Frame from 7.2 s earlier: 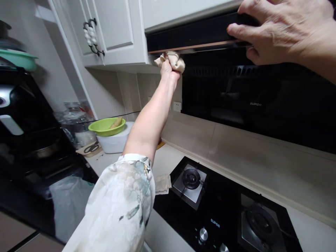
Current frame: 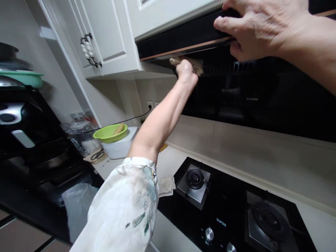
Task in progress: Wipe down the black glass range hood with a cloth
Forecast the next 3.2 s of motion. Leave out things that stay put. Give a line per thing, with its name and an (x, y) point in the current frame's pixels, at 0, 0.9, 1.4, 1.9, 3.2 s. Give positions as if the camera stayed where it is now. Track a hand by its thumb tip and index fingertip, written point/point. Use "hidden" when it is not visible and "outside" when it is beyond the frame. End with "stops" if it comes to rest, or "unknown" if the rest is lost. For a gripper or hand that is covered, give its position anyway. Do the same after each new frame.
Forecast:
beige cleaning cloth: hidden (179, 68) (161, 70) (181, 65) (179, 68)

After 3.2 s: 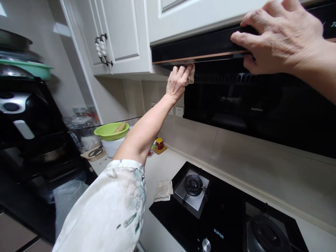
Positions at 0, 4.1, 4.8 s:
beige cleaning cloth: (188, 74) (175, 70) (188, 79)
left hand: (188, 70)/(190, 66) (170, 62)/(170, 51) (190, 77)/(182, 64)

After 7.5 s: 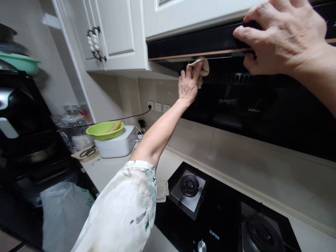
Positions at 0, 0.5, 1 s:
beige cleaning cloth: (200, 70) (165, 74) hidden
left hand: (200, 75)/(198, 65) (174, 73)/(158, 59) unknown

